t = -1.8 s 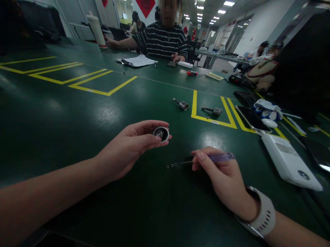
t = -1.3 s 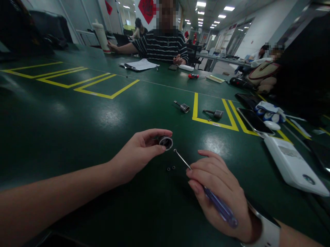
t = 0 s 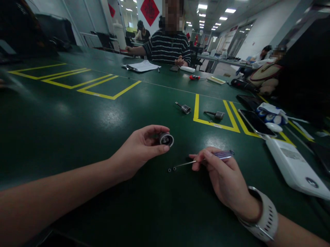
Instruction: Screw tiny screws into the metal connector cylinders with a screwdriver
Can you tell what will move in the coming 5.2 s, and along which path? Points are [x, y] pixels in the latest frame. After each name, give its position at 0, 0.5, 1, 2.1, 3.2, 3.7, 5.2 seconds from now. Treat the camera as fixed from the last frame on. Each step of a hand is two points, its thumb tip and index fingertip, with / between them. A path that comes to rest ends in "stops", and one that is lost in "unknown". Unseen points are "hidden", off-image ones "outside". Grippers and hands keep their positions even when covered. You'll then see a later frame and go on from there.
metal connector cylinder: [166, 140] [167, 138] [170, 146] [166, 141] [170, 142] [167, 141] [173, 153]
purple-handled screwdriver: [208, 158] [209, 181] [208, 195] [211, 177] [210, 196] [204, 172] [199, 199]
tiny ring-shaped screw: [174, 168] [181, 167] [177, 148] hidden hidden hidden hidden
left hand: [173, 148]/[169, 131] [172, 142]/[171, 129] [174, 149]/[175, 138] [172, 147]/[171, 132] [174, 146]/[175, 134] [171, 141]/[173, 132] [175, 154]/[181, 144]
right hand: [204, 151]/[199, 161] [196, 174]/[194, 184] [196, 189]/[189, 185] [199, 175]/[191, 177] [196, 190]/[188, 188] [194, 170]/[187, 174] [188, 189]/[182, 187]

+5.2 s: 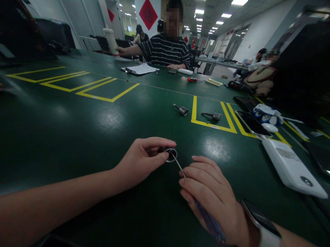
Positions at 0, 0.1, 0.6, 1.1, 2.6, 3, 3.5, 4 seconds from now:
purple-handled screwdriver: [195, 199] [193, 198] [192, 205] [190, 200] [190, 204] stops

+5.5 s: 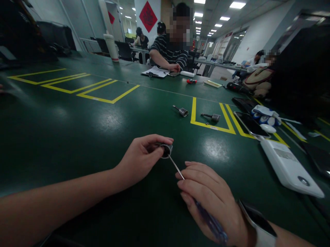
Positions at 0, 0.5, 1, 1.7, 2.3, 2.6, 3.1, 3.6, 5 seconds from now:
metal connector cylinder: [166, 150] [167, 134] [163, 136] stops
purple-handled screwdriver: [195, 200] [211, 148] [190, 154] [193, 148] [192, 147] [188, 153] [193, 147] [192, 142] [188, 146]
left hand: [168, 148]/[174, 144] [169, 141]/[172, 130] [172, 140]/[166, 140] [170, 142]/[167, 143] [169, 142]/[167, 144] [166, 141]/[166, 143] [168, 142]/[167, 144] [167, 140]/[166, 143] [165, 140]/[165, 141]
right hand: [186, 193]/[176, 190] [196, 139]/[189, 151] [181, 152]/[178, 150] [182, 149]/[180, 148] [182, 146]/[181, 146] [177, 151]/[175, 151] [183, 145]/[181, 146] [181, 141]/[181, 141] [179, 146]/[176, 146]

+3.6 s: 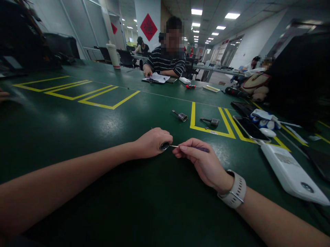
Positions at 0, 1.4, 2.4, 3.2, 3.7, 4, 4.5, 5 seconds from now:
purple-handled screwdriver: [191, 148] [187, 153] [185, 153] [184, 157] [184, 156] [191, 150] [188, 154] [186, 154]
right hand: [181, 147]/[180, 147] [178, 152]/[175, 152] [178, 153]/[170, 150] [177, 155]/[170, 154] [177, 155]/[170, 154] [183, 146]/[177, 149] [179, 152]/[172, 152] [179, 152]/[172, 151]

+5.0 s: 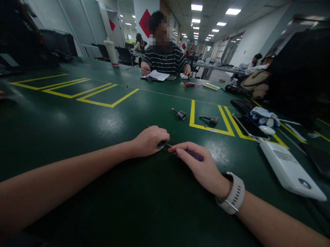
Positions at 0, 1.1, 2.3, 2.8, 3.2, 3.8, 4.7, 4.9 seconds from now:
metal connector cylinder: [161, 144] [162, 144] [162, 145] [163, 145] [162, 139] [149, 121] [161, 144] [170, 150]
purple-handled screwdriver: [185, 151] [191, 151] [189, 147] [191, 150] [197, 146] [161, 163] [224, 177] [225, 178]
left hand: [164, 144]/[163, 146] [162, 144]/[163, 146] [164, 143]/[164, 146] [164, 144]/[164, 146] [164, 140]/[163, 141] [162, 120]/[154, 120] [172, 149]/[175, 140] [169, 156]/[179, 143]
right hand: [178, 149]/[170, 148] [183, 146]/[177, 152] [182, 143]/[176, 147] [182, 146]/[177, 151] [189, 141]/[184, 144] [156, 168]/[147, 166] [215, 165]/[213, 182] [213, 167]/[213, 186]

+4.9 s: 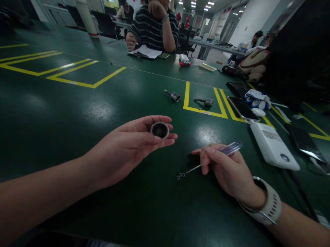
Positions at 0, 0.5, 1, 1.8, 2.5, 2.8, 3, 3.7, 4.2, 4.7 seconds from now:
metal connector cylinder: [159, 131] [166, 138] [173, 147] [171, 150] [168, 141] [170, 140] [171, 140] [175, 148] [174, 151] [172, 150]
purple-handled screwdriver: [217, 156] [215, 190] [207, 193] [198, 201] [218, 162] [218, 169] [211, 185] [205, 189] [204, 197] [201, 189]
tiny ring-shaped screw: [184, 174] [184, 165] hidden hidden hidden hidden hidden hidden hidden hidden
tiny ring-shaped screw: [180, 174] [180, 174] [180, 174] [180, 174] [180, 174] [181, 174] [181, 163] hidden hidden hidden
left hand: [159, 138]/[170, 123] [165, 145]/[175, 130] [175, 156]/[182, 139] [174, 149]/[182, 146] [173, 148]/[176, 131] [176, 147]/[173, 129] [177, 145]/[177, 131] [179, 153]/[184, 140] [179, 153]/[184, 141] [175, 151]/[182, 140]
right hand: [205, 147]/[204, 165] [200, 181]/[197, 192] [193, 190]/[184, 184] [187, 190]/[179, 190] [205, 152]/[203, 170] [203, 160]/[202, 181] [196, 175]/[194, 189] [192, 181]/[186, 180] [189, 185]/[184, 187] [195, 185]/[184, 184]

